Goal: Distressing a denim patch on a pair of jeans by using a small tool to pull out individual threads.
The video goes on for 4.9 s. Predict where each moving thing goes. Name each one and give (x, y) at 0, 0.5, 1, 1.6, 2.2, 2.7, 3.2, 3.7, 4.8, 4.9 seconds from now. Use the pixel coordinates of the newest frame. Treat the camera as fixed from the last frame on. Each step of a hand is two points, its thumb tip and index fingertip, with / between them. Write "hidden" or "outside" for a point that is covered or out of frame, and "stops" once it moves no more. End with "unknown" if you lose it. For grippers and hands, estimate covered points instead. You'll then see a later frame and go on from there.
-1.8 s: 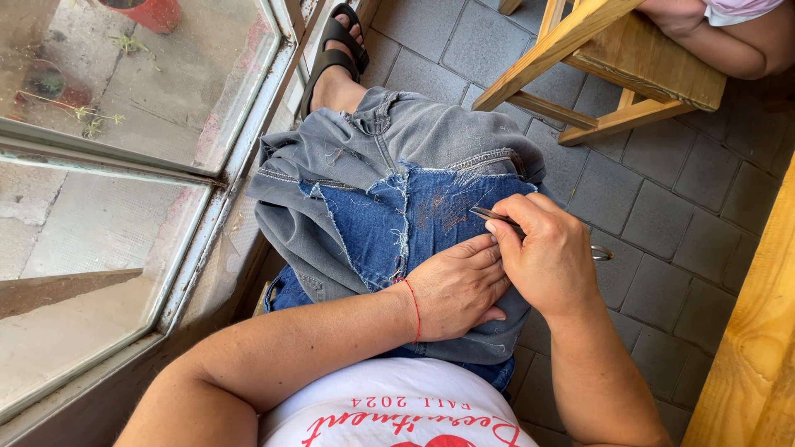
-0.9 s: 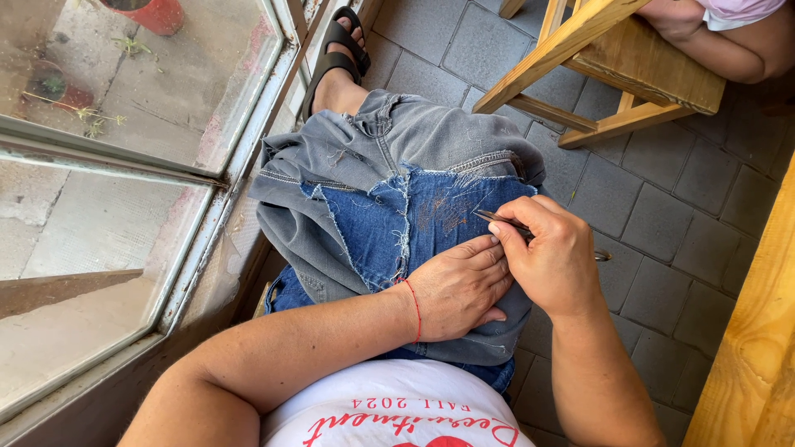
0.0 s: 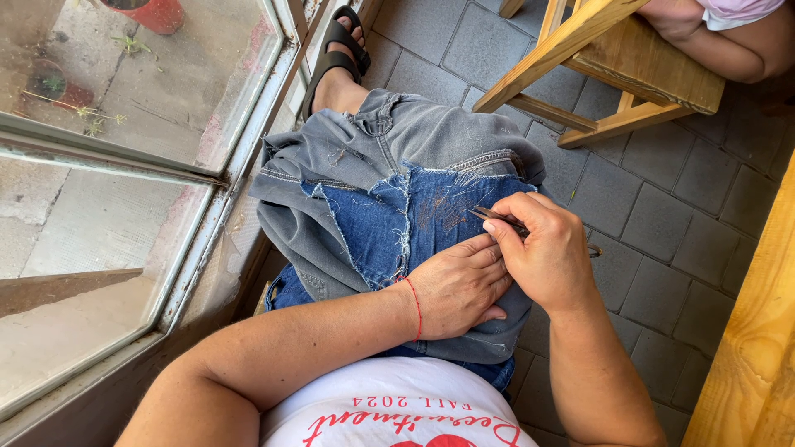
right hand: (490, 218)/(492, 218) (475, 220)/(473, 223) (495, 218)/(500, 217) (494, 220)/(499, 219) (493, 219)/(498, 217) stops

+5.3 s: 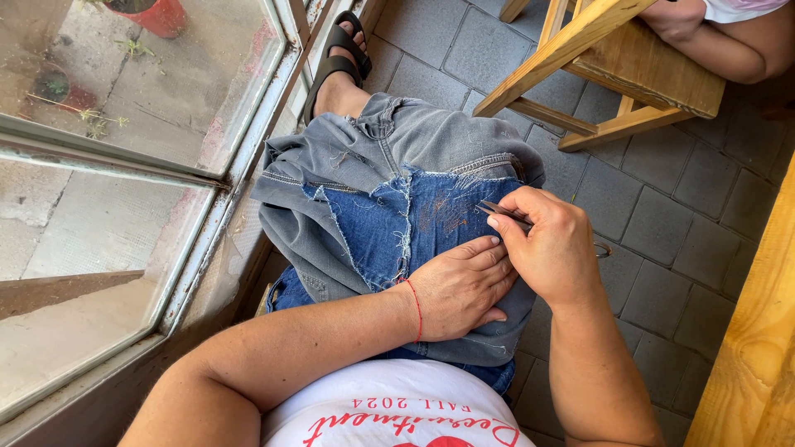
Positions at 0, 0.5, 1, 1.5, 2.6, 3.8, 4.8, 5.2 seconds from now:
metal thread snips: (512, 215) (517, 213) (514, 213) (520, 211) (520, 210) (520, 209) stops
right hand: (495, 216)/(500, 214) (499, 214)/(505, 213) (496, 212)/(503, 211) (501, 211)/(509, 209) (502, 208)/(509, 206) stops

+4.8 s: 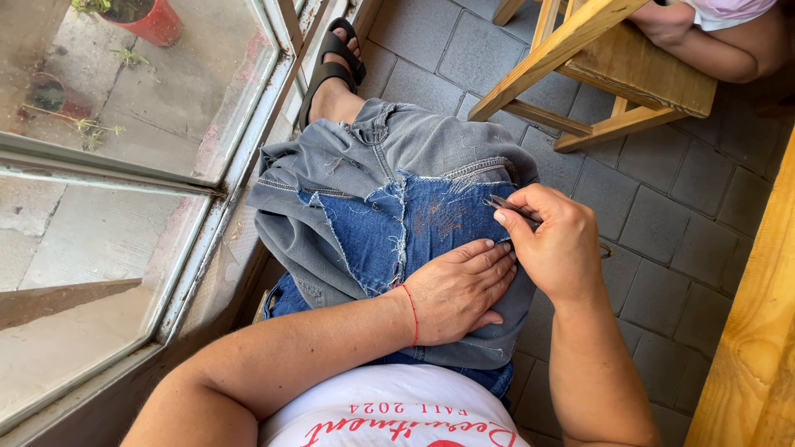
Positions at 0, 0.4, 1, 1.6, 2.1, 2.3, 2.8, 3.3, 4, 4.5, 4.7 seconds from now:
metal thread snips: (519, 211) (519, 210) (517, 209) (521, 210) (518, 208) (517, 208) (519, 206) (518, 204) (522, 203) (520, 202) (535, 198)
right hand: (500, 211)/(507, 207) (500, 210)/(506, 207) (498, 209)/(505, 206) (500, 208)/(507, 206) (501, 207)/(506, 204) (500, 207)/(505, 204) (499, 205)/(507, 204) (496, 201)/(504, 201) (505, 200)/(509, 200) (503, 201)/(508, 201) (515, 194)/(520, 193)

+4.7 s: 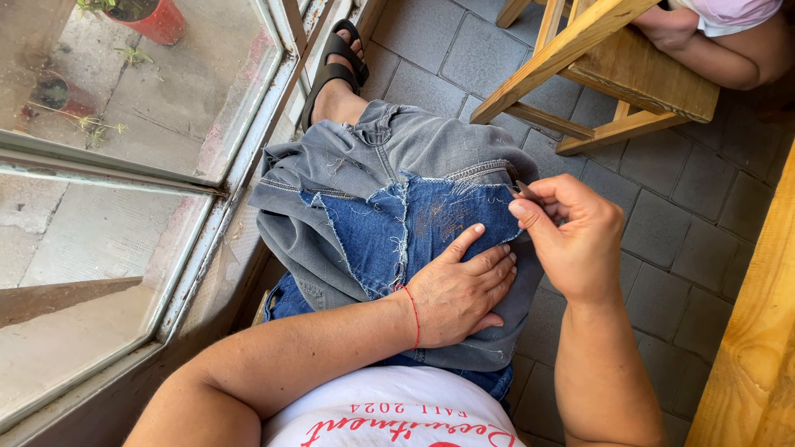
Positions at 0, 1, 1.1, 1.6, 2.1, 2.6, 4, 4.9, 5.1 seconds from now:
metal thread snips: (537, 202) (508, 214) (507, 214) (507, 214) (507, 213) (506, 213) (505, 217) (497, 212) (492, 214)
left hand: (502, 321)/(513, 271) (472, 255)/(495, 227) (472, 256)/(495, 229) unknown
right hand: (517, 198)/(522, 197) (494, 217)/(505, 218) (494, 217)/(506, 218) (496, 216)/(508, 219) (496, 218)/(508, 221) (495, 217)/(506, 218) (494, 220)/(505, 221) (483, 213)/(494, 214) (477, 215)/(489, 216)

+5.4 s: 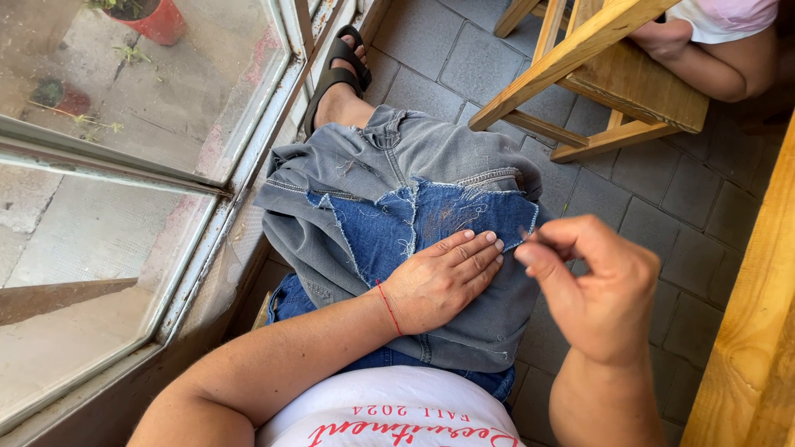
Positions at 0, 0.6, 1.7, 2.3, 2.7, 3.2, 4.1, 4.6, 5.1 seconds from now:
metal thread snips: (549, 245) (499, 219) (495, 218) (497, 219) (495, 216) (493, 218) hidden hidden hidden
left hand: (480, 285)/(503, 261) (503, 306)/(512, 275) (503, 306)/(506, 279) (502, 305)/(510, 277) (503, 305)/(507, 278) (502, 305)/(505, 279) (496, 305)/(515, 275) (494, 285)/(511, 260) (502, 271)/(499, 261)
right hand: (521, 241)/(538, 242) (490, 227)/(503, 227) (483, 224)/(496, 223) (486, 226)/(498, 225) (482, 222)/(495, 222) (481, 223)/(494, 223) (452, 293)/(442, 291) (502, 193)/(517, 210) (542, 192)/(548, 183)

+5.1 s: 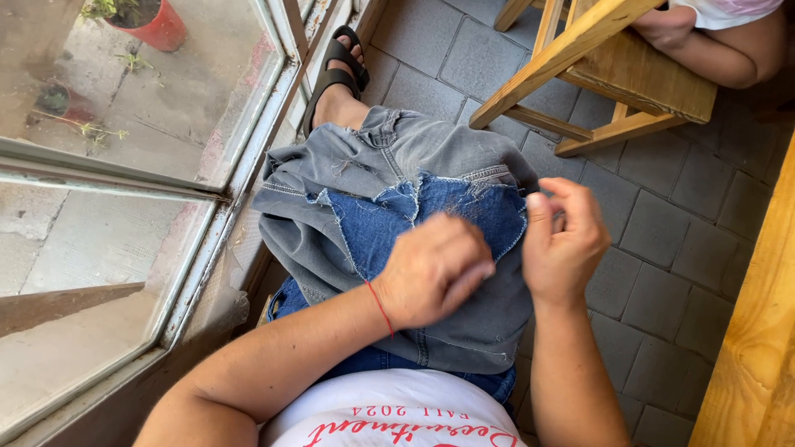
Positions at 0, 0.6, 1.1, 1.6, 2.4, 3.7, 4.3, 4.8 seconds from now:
metal thread snips: hidden hidden hidden hidden hidden (519, 216) (504, 216) (501, 217)
left hand: (495, 274)/(493, 264) (460, 209)/(448, 214) (462, 201)/(463, 216) (465, 203)/(459, 223) (480, 242)/(453, 161) (503, 323)/(513, 281) (501, 309)/(510, 249) (500, 307)/(505, 256)
right hand: (537, 193)/(542, 184) (497, 215)/(506, 199) (468, 225)/(481, 183) (466, 225)/(471, 182) (484, 200)/(505, 188) (524, 231)/(533, 164) (505, 220)/(489, 191) (495, 223)/(498, 219)

